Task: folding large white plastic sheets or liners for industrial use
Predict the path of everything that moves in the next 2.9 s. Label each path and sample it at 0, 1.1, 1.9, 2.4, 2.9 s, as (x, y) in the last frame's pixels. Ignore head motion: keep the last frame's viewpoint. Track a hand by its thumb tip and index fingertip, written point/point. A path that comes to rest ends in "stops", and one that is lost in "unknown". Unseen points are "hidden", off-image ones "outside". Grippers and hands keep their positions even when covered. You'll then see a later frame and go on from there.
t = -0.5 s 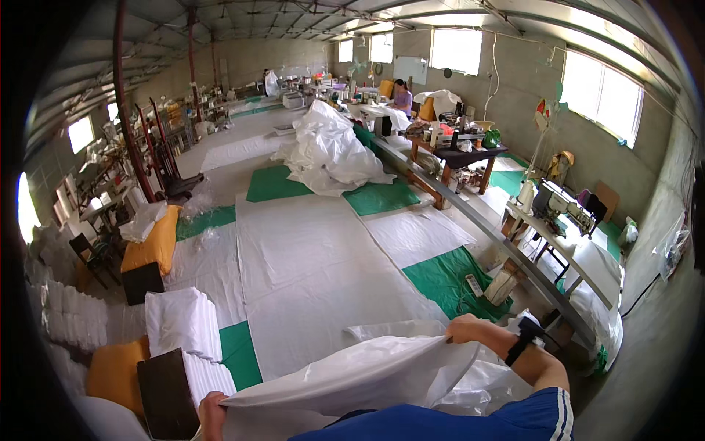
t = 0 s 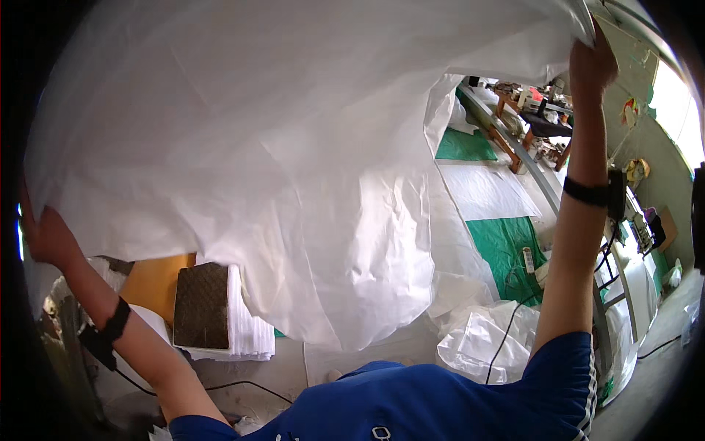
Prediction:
large white plastic sheet: (303, 154) (398, 292) (434, 321) (435, 326) (422, 355)
left hand: (59, 225)/(46, 193) (344, 296)/(347, 285) (395, 336)/(392, 294) (468, 346)/(463, 322) (453, 428)/(459, 422)
right hand: (574, 44)/(574, 17) (371, 292)/(355, 282) (426, 349)/(423, 343) (473, 342)/(480, 317) (471, 440)/(487, 436)

